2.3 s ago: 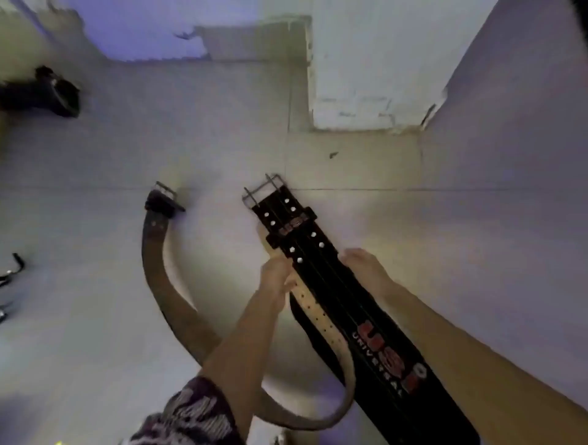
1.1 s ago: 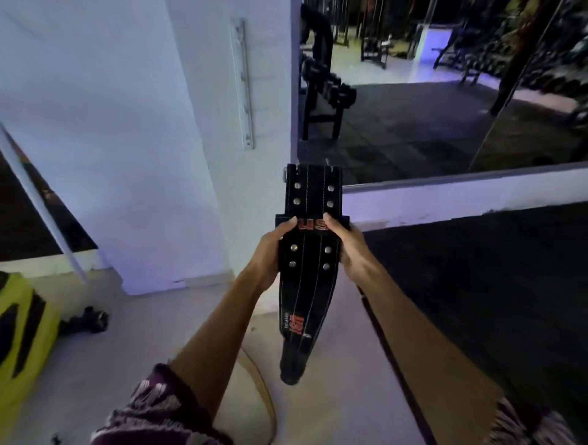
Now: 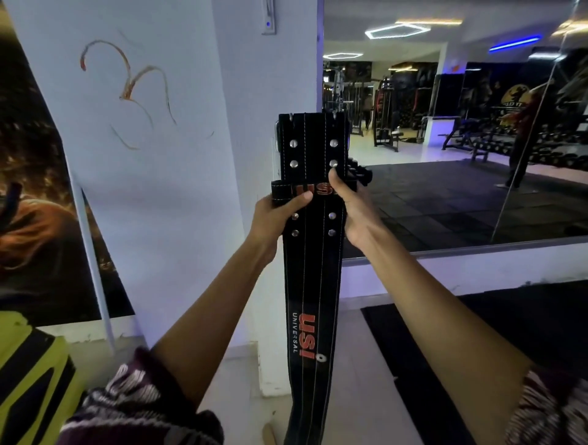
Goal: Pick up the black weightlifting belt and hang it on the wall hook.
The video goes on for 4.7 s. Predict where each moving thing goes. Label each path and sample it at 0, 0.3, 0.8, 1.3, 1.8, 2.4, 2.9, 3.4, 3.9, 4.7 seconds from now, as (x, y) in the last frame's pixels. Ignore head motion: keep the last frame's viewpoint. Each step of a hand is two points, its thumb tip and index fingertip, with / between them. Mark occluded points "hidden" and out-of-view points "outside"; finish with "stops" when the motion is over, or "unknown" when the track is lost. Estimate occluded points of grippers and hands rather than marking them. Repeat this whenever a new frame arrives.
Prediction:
black USI weightlifting belt: (311, 307) (307, 290) (314, 291) (325, 294) (326, 299) (327, 311) (325, 329) (320, 349) (319, 348) (280, 344)
left hand: (310, 197)/(309, 191) (300, 167)/(299, 166) (313, 173)/(314, 171) (314, 289)/(318, 280) (312, 257)/(307, 238) (323, 209)/(315, 196) (321, 225)/(313, 212) (312, 206)/(321, 211) (297, 191)/(311, 196) (252, 187)/(266, 208)
right hand: (326, 171)/(322, 173) (320, 255)/(317, 244) (327, 280)/(325, 266) (343, 165)/(343, 171) (343, 172)/(341, 178) (342, 316)/(338, 307) (352, 250)/(337, 251) (340, 202)/(335, 223) (343, 187)/(325, 195) (293, 199)/(288, 198)

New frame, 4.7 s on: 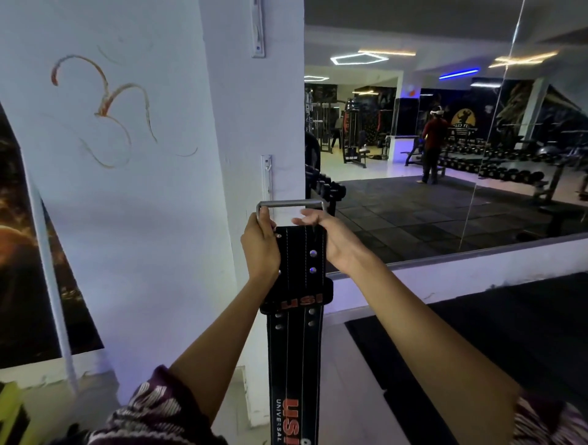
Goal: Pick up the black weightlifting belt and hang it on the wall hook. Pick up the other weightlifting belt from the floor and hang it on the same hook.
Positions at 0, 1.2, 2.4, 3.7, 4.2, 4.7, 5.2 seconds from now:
black USI weightlifting belt: (294, 367) (270, 87) (277, 105) (256, 135) stops
left hand: (260, 206)/(273, 226) outside/(241, 14) (240, 68)/(254, 70) (200, 406)/(204, 404) outside outside outside
right hand: (301, 217)/(296, 216) outside/(273, 7) (274, 68)/(270, 64) (253, 380)/(250, 392) outside outside outside

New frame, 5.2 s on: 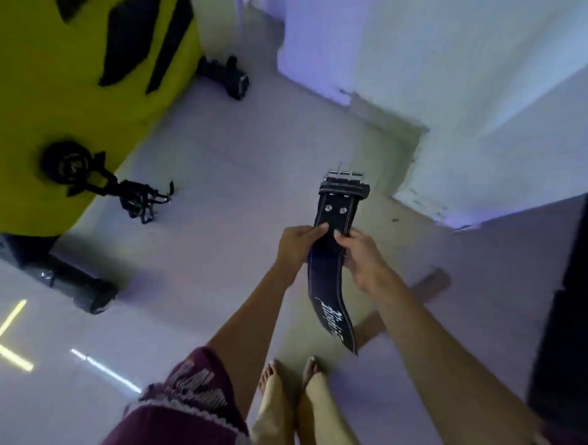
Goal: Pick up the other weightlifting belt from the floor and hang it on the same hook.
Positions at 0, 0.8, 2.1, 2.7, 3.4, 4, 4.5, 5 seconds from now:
Rishi Fitness belt with tan lining: (327, 289) outside outside outside outside outside outside outside

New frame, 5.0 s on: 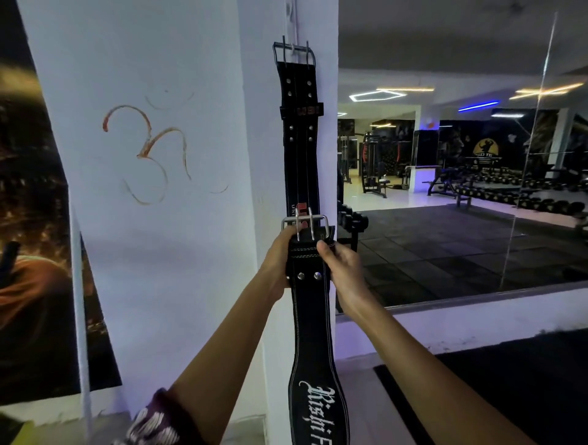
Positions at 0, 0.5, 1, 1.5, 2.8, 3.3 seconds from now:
Rishi Fitness belt with tan lining: (314, 372) (320, 372) (292, 273) (290, 130) (296, 111) (298, 161)
left hand: (303, 227)/(317, 241) (285, 224)/(312, 241) (274, 154)/(275, 167) outside/(267, 7) (284, 13)/(274, 23) (293, 74)/(281, 57)
right hand: (315, 242)/(308, 244) (305, 224)/(301, 237) (318, 147)/(302, 176) outside/(310, 2) (294, 15)/(301, 28) (296, 78)/(302, 63)

